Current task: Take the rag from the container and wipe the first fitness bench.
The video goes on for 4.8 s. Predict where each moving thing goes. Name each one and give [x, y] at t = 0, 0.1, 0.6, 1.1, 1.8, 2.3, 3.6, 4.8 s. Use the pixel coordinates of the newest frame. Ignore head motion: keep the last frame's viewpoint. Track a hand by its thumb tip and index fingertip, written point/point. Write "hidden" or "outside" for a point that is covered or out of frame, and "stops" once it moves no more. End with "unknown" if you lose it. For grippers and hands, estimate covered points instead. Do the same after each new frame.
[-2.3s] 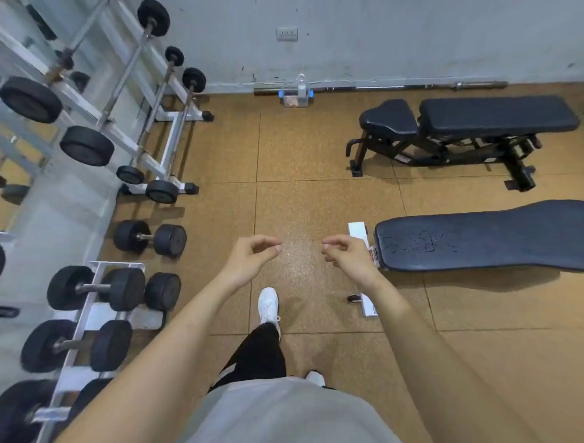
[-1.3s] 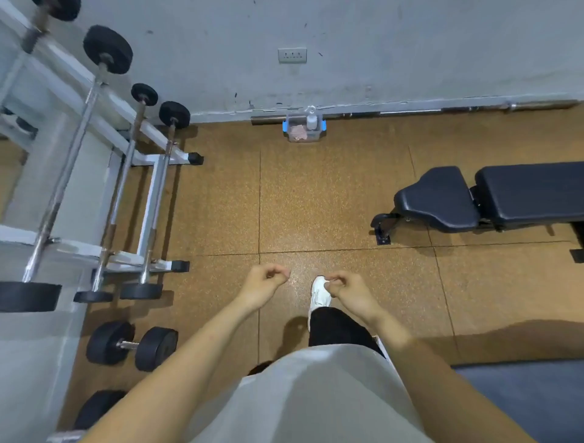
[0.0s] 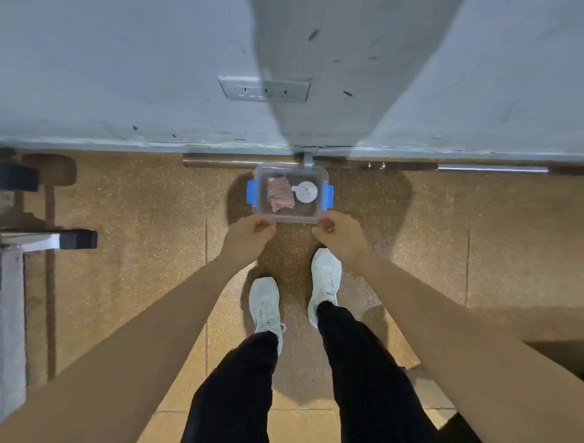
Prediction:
pink and white striped rag: [280, 194] [280, 194] [285, 192] [286, 199] [317, 290] outside outside outside
left hand: [273, 227]/[276, 225] [279, 219]/[281, 217] [281, 205]/[281, 196] [280, 198]/[282, 198] [316, 311]/[324, 294] outside outside outside
right hand: [314, 230]/[315, 224] [311, 221]/[312, 215] [309, 223]/[313, 218] [303, 226]/[310, 216] [312, 309]/[324, 279] outside outside outside

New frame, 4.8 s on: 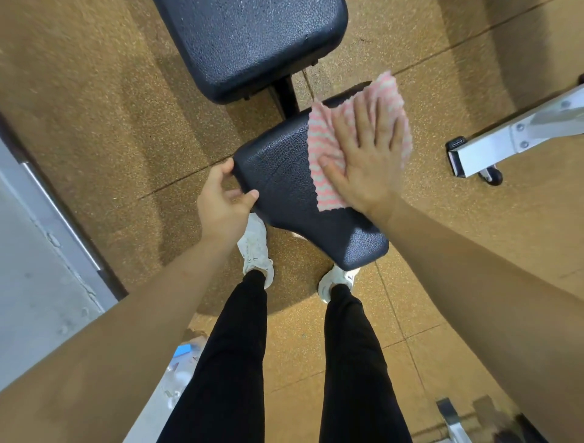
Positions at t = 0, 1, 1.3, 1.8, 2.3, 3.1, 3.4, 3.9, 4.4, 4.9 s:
pink and white striped rag: [356, 144] [361, 131] [328, 134] [274, 166] [326, 131] [372, 229] [368, 263] [374, 266] [346, 253] [341, 247]
left hand: [256, 192]/[233, 158] [254, 194]/[231, 164] [254, 194]/[233, 167] [235, 211]/[231, 194] [262, 192]/[244, 165] [282, 203]/[247, 165] [296, 236]/[270, 209] [366, 272]/[357, 274] [331, 244]/[317, 242] [349, 246]/[310, 239]
right hand: [325, 156]/[342, 111] [354, 108]/[369, 76] [288, 127]/[293, 113] [238, 190]/[233, 166] [294, 124]/[312, 111] [362, 239]/[382, 212] [348, 274]/[366, 255] [380, 274]/[371, 271] [368, 265]/[376, 260] [370, 252]/[380, 226]

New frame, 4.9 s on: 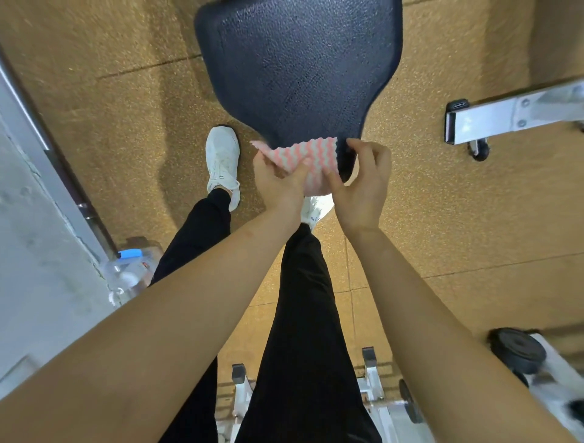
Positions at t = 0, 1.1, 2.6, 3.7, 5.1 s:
pink and white striped rag: [304, 163] [230, 37] outside outside outside
left hand: [311, 160]/[274, 148] outside/[232, 10] outside outside outside
right hand: [330, 169]/[349, 145] [275, 124]/[292, 48] outside outside outside

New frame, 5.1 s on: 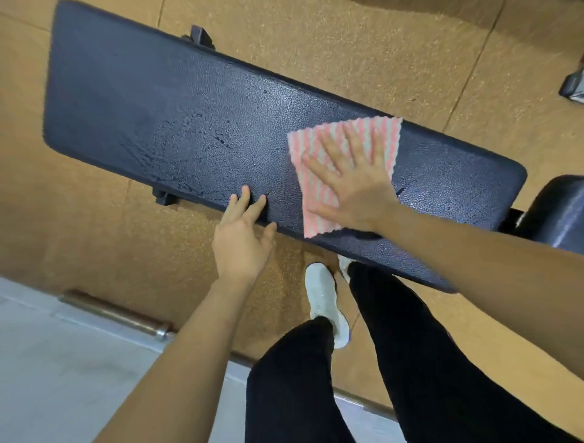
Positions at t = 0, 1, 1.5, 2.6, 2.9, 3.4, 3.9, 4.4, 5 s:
pink and white striped rag: [342, 169] [268, 132] [221, 158] [168, 137] [161, 75] [119, 121] [97, 54] [78, 124] [64, 77]
left hand: [273, 225]/[262, 198] [186, 191]/[166, 165] [179, 193]/[163, 168] [123, 166]/[98, 144] [113, 163]/[91, 141] [59, 134]/[44, 126] [57, 135]/[42, 126] [46, 175]/[34, 158] [73, 78]/[49, 50]
right hand: [311, 202]/[309, 153] [236, 154]/[236, 106] [196, 200]/[185, 158] [158, 192]/[135, 156] [141, 97]/[138, 44] [111, 173]/[92, 133] [79, 72]/[70, 13] [86, 173]/[66, 160] [105, 57]/[96, 7]

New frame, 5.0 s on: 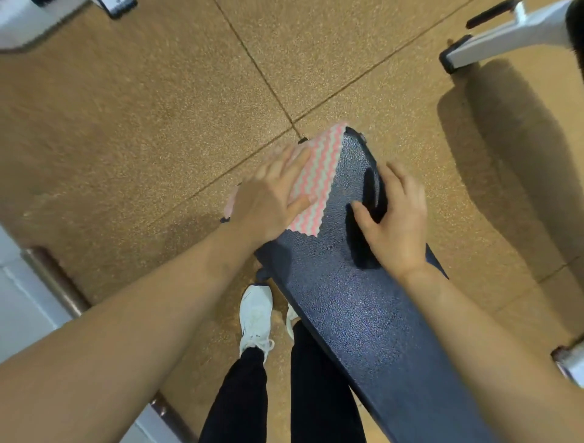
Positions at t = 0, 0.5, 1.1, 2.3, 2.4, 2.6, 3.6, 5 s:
pink and white striped rag: [301, 181] [368, 170] [400, 236] [518, 415] [528, 429] outside outside outside
left hand: [314, 194]/[305, 149] [389, 173]/[370, 160] [440, 272]/[423, 247] [547, 442]/[537, 410] outside/[548, 425] outside outside outside
right hand: [357, 203]/[382, 167] [386, 248]/[413, 219] [423, 347]/[466, 336] outside outside outside outside outside

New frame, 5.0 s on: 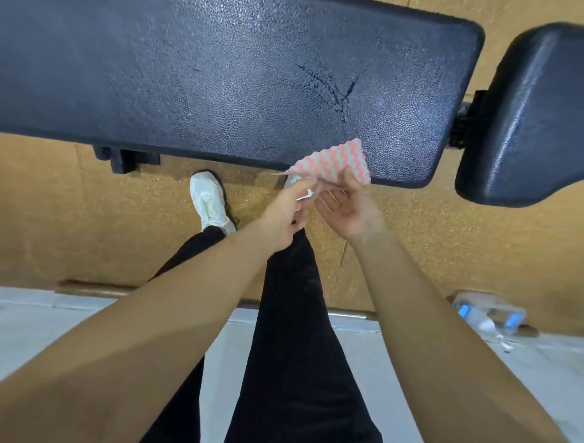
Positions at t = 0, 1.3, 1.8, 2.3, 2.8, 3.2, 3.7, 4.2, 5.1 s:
pink and white striped rag: [333, 165] [95, 127] [32, 116] outside [112, 65] [168, 88] [235, 97] [374, 110] [370, 94]
left hand: [320, 183]/[320, 192] [79, 129]/[91, 130] [10, 108]/[9, 125] outside [157, 102]/[150, 57] [120, 126]/[95, 76] [177, 152]/[145, 111] [259, 145]/[177, 104] [259, 145]/[178, 102]
right hand: [343, 167]/[330, 177] [112, 132]/[107, 144] [148, 159]/[136, 122] [166, 155]/[149, 118] [206, 158]/[200, 121] [167, 137]/[166, 110] [184, 118]/[194, 73] [327, 128]/[346, 86] [326, 121]/[338, 70]

